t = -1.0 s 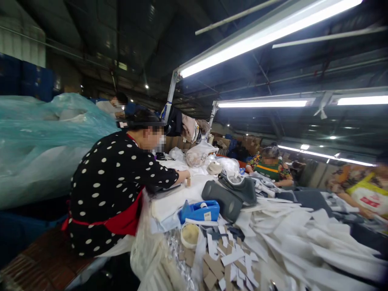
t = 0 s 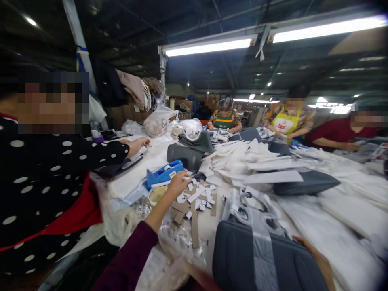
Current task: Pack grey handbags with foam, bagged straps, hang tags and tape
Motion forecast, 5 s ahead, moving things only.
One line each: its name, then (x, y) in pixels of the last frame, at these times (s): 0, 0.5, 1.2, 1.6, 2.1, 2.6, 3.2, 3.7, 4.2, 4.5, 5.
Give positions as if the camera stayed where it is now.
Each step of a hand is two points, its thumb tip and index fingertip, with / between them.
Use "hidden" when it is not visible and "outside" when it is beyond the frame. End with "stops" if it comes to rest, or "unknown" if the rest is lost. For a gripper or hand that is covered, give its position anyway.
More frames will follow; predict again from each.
grey handbag with wrapped straps: (264, 255) (265, 262) (262, 255) (262, 263) (262, 263) (262, 261) (263, 258) (260, 264) (262, 262) (262, 265) (259, 260)
left hand: (187, 181)/(190, 178) (190, 207)/(193, 198) (186, 184)/(188, 183) (185, 173)/(185, 171) (182, 174)/(182, 173) (194, 188)/(192, 186) (195, 215)/(203, 203) (226, 200)/(226, 192) (238, 199)/(237, 199) (233, 190)/(233, 182) (241, 193)/(250, 195)
right hand: (297, 245)/(293, 243) (295, 245)/(291, 241) (292, 241)/(288, 239) (292, 239)/(287, 239) (293, 240)/(289, 240) (293, 241)/(291, 241) (296, 247)/(293, 242) (291, 238)/(287, 238) (294, 234)/(286, 229) (313, 233)/(304, 228) (256, 198)/(250, 191)

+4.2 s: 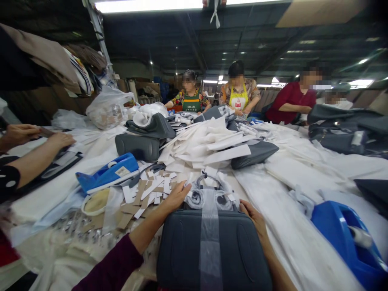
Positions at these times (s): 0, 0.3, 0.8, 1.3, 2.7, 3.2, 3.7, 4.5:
grey handbag with wrapped straps: (211, 242) (211, 245) (211, 239) (214, 247) (219, 249) (211, 242) (215, 252) (219, 242)
left hand: (190, 186)/(192, 185) (186, 177)/(188, 168) (197, 178)/(205, 177) (195, 175)/(202, 174) (178, 238)/(176, 226) (159, 261)/(160, 242) (163, 244)/(166, 236) (255, 213)/(254, 219)
right hand: (240, 206)/(236, 201) (251, 202)/(247, 197) (210, 179)/(205, 173) (208, 178)/(202, 172) (254, 251)/(254, 236) unknown

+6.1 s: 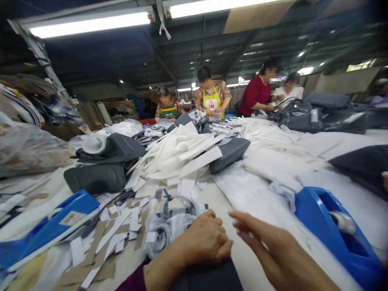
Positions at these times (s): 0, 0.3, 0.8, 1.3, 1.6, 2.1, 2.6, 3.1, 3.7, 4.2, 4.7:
grey handbag with wrapped straps: (200, 271) (203, 281) (215, 286) (219, 286) (211, 288) outside outside outside (232, 277) (175, 285) (170, 282)
white foam strip: (200, 162) (202, 164) outside outside outside outside (233, 259) hidden hidden hidden hidden
left hand: (231, 248)/(219, 253) (230, 247)/(219, 252) (230, 234)/(222, 249) (229, 234)/(223, 249) (232, 240)/(236, 231) (233, 246)/(238, 250) (232, 243)/(231, 248) (242, 252)/(234, 256) (266, 266)/(261, 261) (167, 185)/(172, 182) (157, 196)/(155, 188)
right hand: (241, 241)/(226, 217) (197, 165)/(201, 155) (250, 243)/(230, 212) (219, 244)/(209, 225) (247, 261)/(226, 228) outside (235, 260)/(236, 262) outside/(239, 248) outside outside outside

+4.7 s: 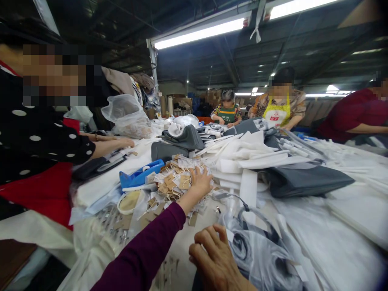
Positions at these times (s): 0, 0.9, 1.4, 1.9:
bunch of brown hang tags with strings: (181, 179) (182, 186) (184, 187) (186, 183)
left hand: (213, 187)/(211, 179) (182, 189)/(201, 172) (185, 179)/(195, 162) (176, 173)/(190, 164)

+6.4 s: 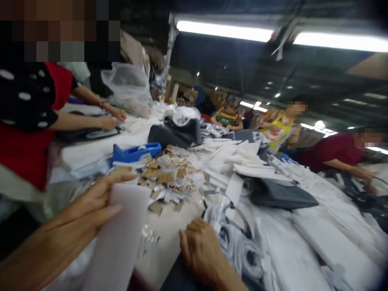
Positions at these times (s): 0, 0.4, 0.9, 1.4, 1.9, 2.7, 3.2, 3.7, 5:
grey handbag with wrapped straps: (218, 267) (191, 280) (194, 290) outside outside (191, 286) (196, 289) (197, 287) (214, 290)
white foam strip: (120, 238) outside outside (160, 275) (160, 276) (181, 255) (188, 244) (182, 245) (198, 219)
left hand: (120, 200)/(130, 176) (162, 236)/(168, 223) (193, 237)/(196, 225) (174, 234)/(191, 217) (149, 288)/(167, 274) (177, 275)/(172, 281) (183, 275)/(170, 279) outside/(175, 268) (196, 205)/(195, 209)
right hand: (183, 235)/(185, 249) (191, 239)/(192, 258) (186, 253)/(188, 271) (182, 244)/(189, 262) (185, 243)/(190, 262) (189, 250)/(185, 257) (191, 241)/(194, 259) (180, 247)/(190, 262) (177, 243)/(180, 251)

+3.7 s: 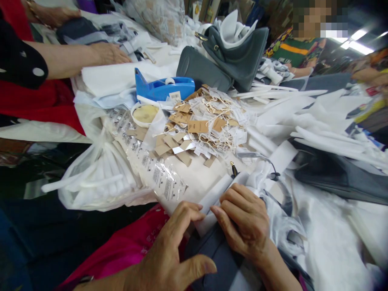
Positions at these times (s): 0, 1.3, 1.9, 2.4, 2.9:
grey handbag with wrapped straps: (236, 259) (246, 254) (240, 275) (239, 249) (238, 227)
white foam strip: (215, 204) (227, 177) hidden hidden hidden
left hand: (208, 249)/(206, 223) (228, 164)/(226, 167) (92, 243)/(86, 248) unknown
right hand: (215, 208)/(225, 226) (208, 199)/(210, 206) (208, 201)/(210, 212) unknown

